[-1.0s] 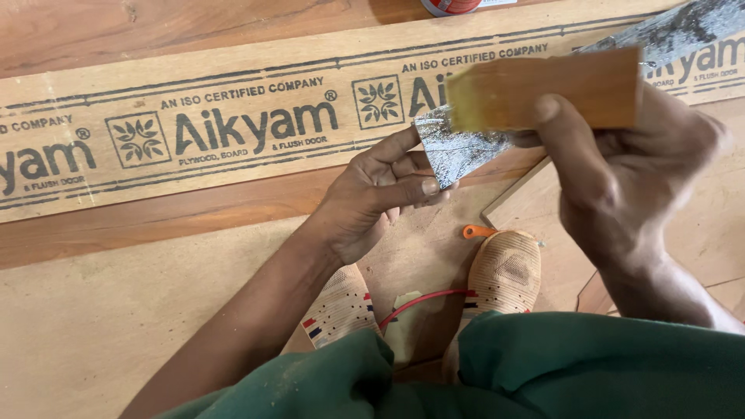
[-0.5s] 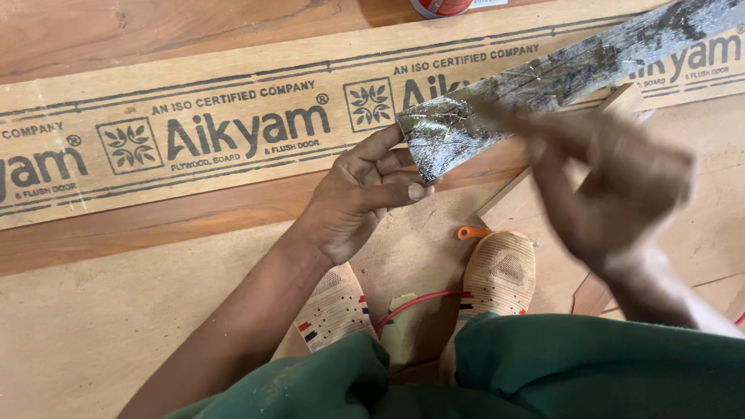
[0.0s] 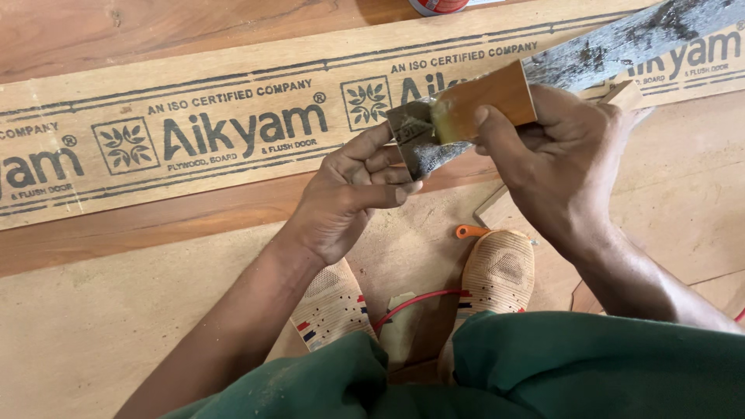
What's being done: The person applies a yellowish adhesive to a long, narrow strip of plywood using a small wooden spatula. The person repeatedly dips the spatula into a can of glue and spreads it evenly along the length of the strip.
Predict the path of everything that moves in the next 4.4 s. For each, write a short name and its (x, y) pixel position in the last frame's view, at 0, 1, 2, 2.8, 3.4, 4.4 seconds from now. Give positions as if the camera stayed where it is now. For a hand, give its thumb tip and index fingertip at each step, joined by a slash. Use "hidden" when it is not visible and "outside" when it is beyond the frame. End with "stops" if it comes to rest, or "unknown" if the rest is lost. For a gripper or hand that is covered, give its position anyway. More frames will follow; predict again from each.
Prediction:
long dark glue-coated strip: (573, 66) (529, 78) (525, 84) (524, 82) (542, 77) (537, 75)
small flat brown wooden spatula: (484, 102) (656, 58) (559, 89) (554, 48) (602, 57) (450, 145)
left hand: (405, 197)/(413, 123) (386, 171)/(381, 116) (381, 173)/(360, 100) (414, 167)/(390, 78) (409, 170)/(382, 81) (390, 170)/(369, 89)
right hand: (493, 116)/(487, 108) (679, 82)/(677, 107) (571, 107)/(561, 90) (560, 53)/(553, 52) (621, 58)/(605, 54) (460, 163)/(450, 142)

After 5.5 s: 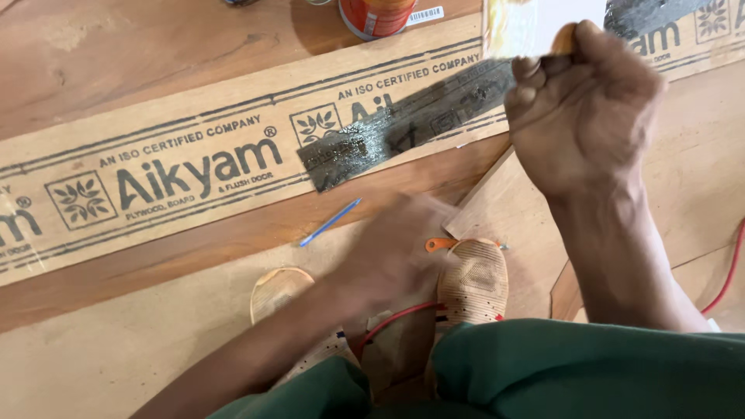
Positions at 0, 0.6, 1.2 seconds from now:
small flat brown wooden spatula: (541, 28) (558, 18) (698, 20)
left hand: (463, 262)/(455, 209) (530, 334)/(548, 234) (444, 65)/outside
right hand: (591, 31)/(570, 50) (608, 28)/(596, 29) (714, 56)/(697, 70)

